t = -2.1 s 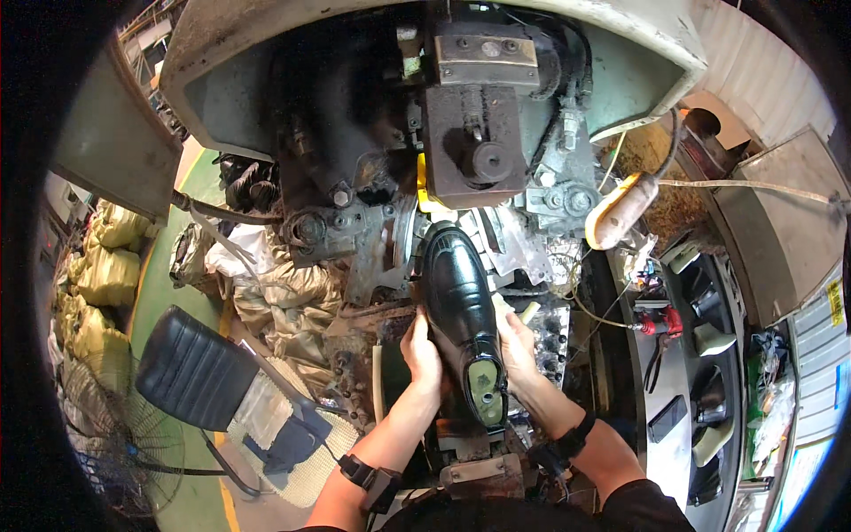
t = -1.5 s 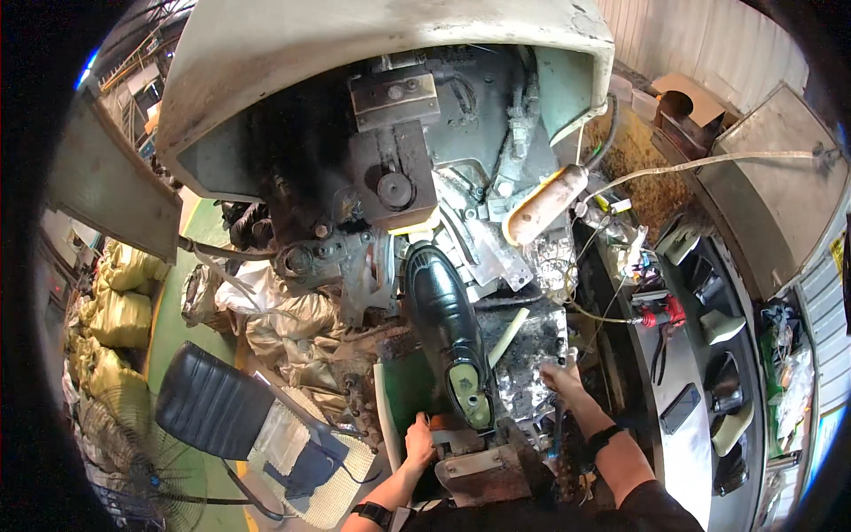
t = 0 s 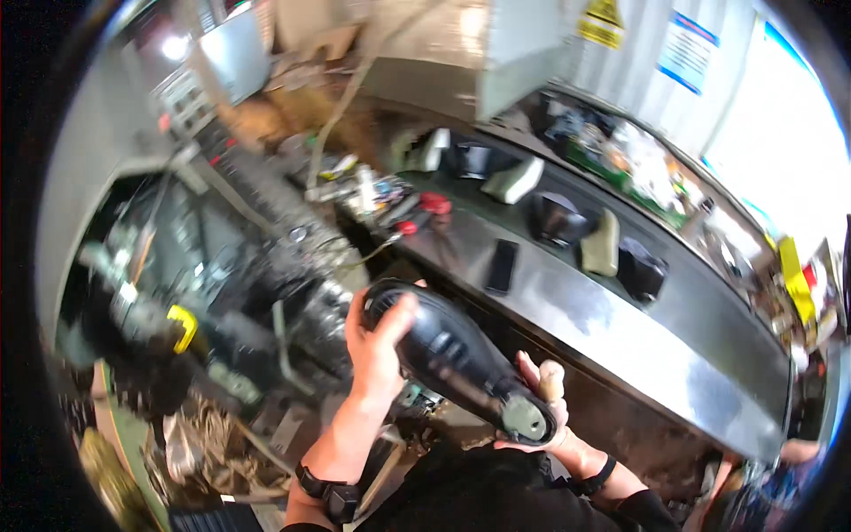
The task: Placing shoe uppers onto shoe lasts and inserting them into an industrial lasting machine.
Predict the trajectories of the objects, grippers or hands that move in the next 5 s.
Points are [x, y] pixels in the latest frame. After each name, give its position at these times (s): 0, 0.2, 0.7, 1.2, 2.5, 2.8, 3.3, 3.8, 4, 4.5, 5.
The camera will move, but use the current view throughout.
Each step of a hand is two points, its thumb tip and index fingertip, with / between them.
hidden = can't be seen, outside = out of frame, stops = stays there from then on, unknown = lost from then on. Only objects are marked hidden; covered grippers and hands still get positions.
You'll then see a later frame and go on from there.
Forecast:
black leather boot on a last: [455, 356] [583, 350] [749, 326] [749, 326] [749, 326] [749, 326] [749, 326] [749, 326] [749, 326] hidden hidden
black leather shoe upper: [642, 273] [642, 273] [642, 273] [663, 297] [667, 334] [629, 335] [604, 328] [601, 348] [596, 348] [583, 333] [437, 350]
pale green shoe last: [601, 245] [601, 245] [601, 245] [601, 245] [611, 312] [604, 328] [592, 353] [591, 377] [589, 380] [583, 371] [472, 389]
left hand: [413, 310]/[398, 293] [509, 299]/[504, 306] [498, 345]/[491, 345] [566, 289]/[559, 282] [601, 378]/[604, 373] [616, 281]/[611, 299] [598, 283]/[591, 286] [607, 324]/[587, 307] [603, 315]/[586, 306] [580, 285]/[565, 286] [361, 286]/[359, 295]
right hand: [493, 438]/[540, 360] [612, 363]/[636, 331] [691, 338]/[692, 340] [678, 323]/[681, 330] [675, 387]/[670, 381] [636, 389]/[664, 371] [578, 373]/[627, 360] [582, 402]/[607, 375] [578, 401]/[597, 374] [618, 354]/[623, 323] [458, 327]/[455, 303]

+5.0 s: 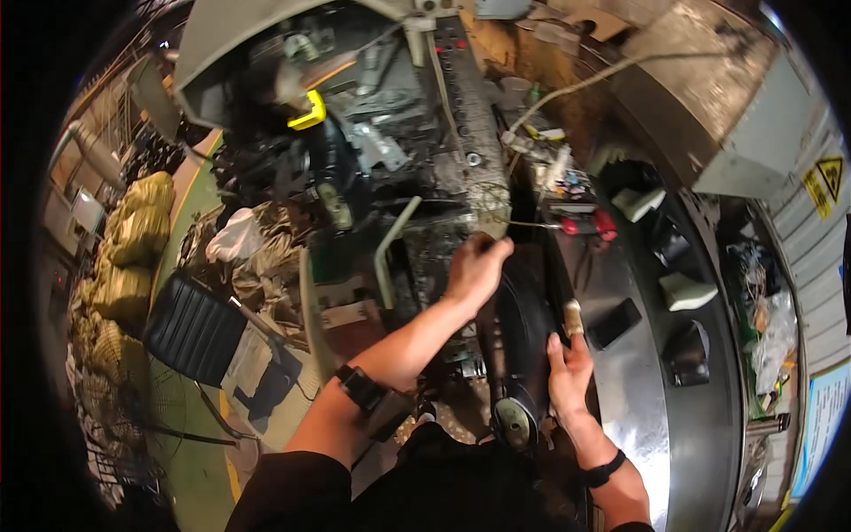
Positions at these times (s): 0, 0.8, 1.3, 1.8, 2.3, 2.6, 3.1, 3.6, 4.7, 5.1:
black leather shoe upper: [520, 343] [366, 230] [358, 200] [362, 213] [363, 215] [360, 216] [359, 210] [357, 210] [363, 217] [362, 219]
pale green shoe last: [516, 396] [388, 271] [375, 228] [379, 250] [377, 260] [373, 263] [377, 254] [378, 254] [382, 267] [389, 278]
left hand: [507, 242]/[498, 248] [319, 266]/[315, 249] [322, 198]/[331, 199] [331, 212]/[338, 217] [335, 218]/[344, 219] [331, 216]/[341, 216] [331, 208]/[336, 220] [328, 207]/[335, 223] [336, 222]/[346, 230] [359, 286]/[350, 288]
right hand: [552, 341]/[565, 319] [391, 223]/[397, 221] [384, 200]/[386, 200] [383, 200]/[385, 202] [383, 205]/[386, 200] [382, 204]/[383, 202] [383, 203]/[388, 201] [382, 202]/[384, 200] [386, 205]/[385, 205] [418, 212]/[420, 216]

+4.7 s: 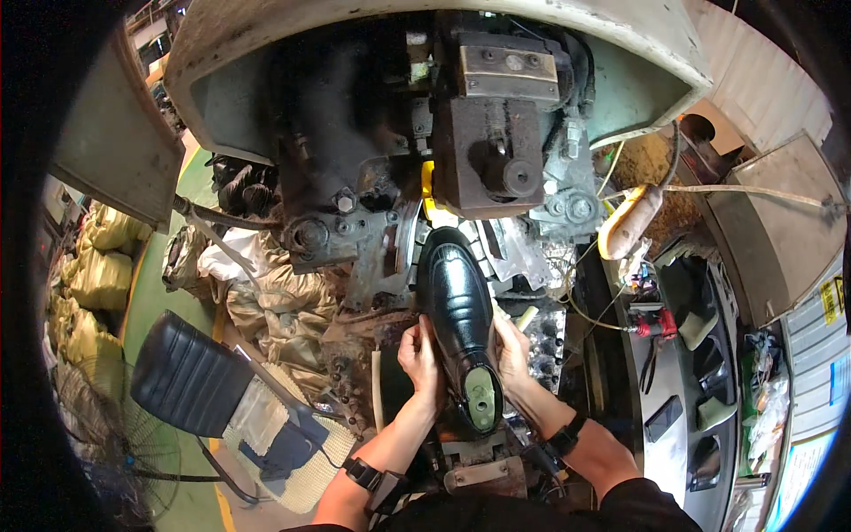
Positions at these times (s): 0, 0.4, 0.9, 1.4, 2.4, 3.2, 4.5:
black leather shoe upper: [459, 319] [458, 323] [461, 320] [462, 319] [574, 503] outside outside
pale green shoe last: [475, 378] [472, 382] [472, 374] [477, 370] [572, 511] outside outside
black leather shoe upper: [705, 463] [705, 463] [705, 463] [705, 463] [705, 463] [705, 463] outside
pale green shoe last: [714, 412] [714, 412] [714, 412] [714, 412] [714, 412] [714, 412] [742, 458]
left hand: [421, 321]/[429, 328] [437, 390]/[421, 387] [443, 421]/[438, 394] [439, 439]/[437, 409] [595, 510]/[604, 444] [634, 485]/[628, 475] [686, 454]/[707, 427]
right hand: [497, 315]/[490, 310] [538, 333]/[530, 330] [501, 326]/[482, 317] [499, 315]/[483, 313] [612, 488]/[591, 462] outside outside

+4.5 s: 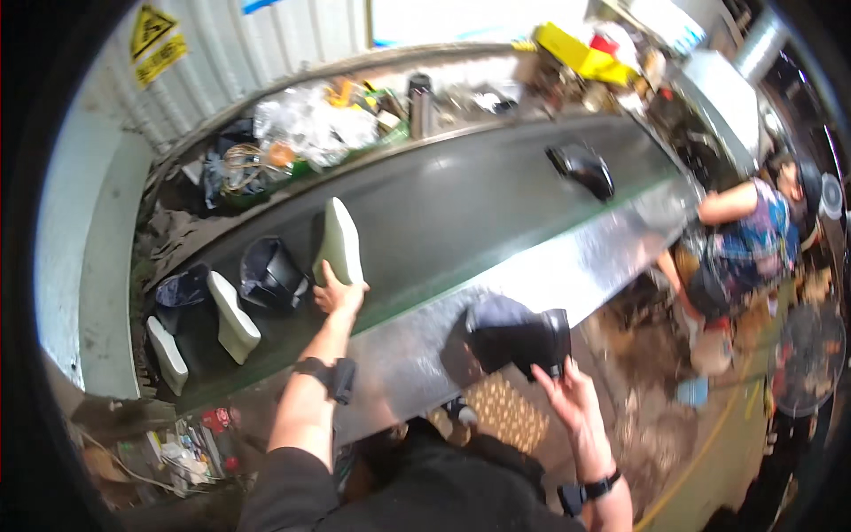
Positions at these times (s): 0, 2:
black leather shoe upper: [516, 339] [440, 383]
pale green shoe last: [339, 246] [466, 402]
left hand: [364, 289]/[322, 262] [413, 342]/[381, 343]
right hand: [570, 360]/[562, 352] [472, 415]/[474, 375]

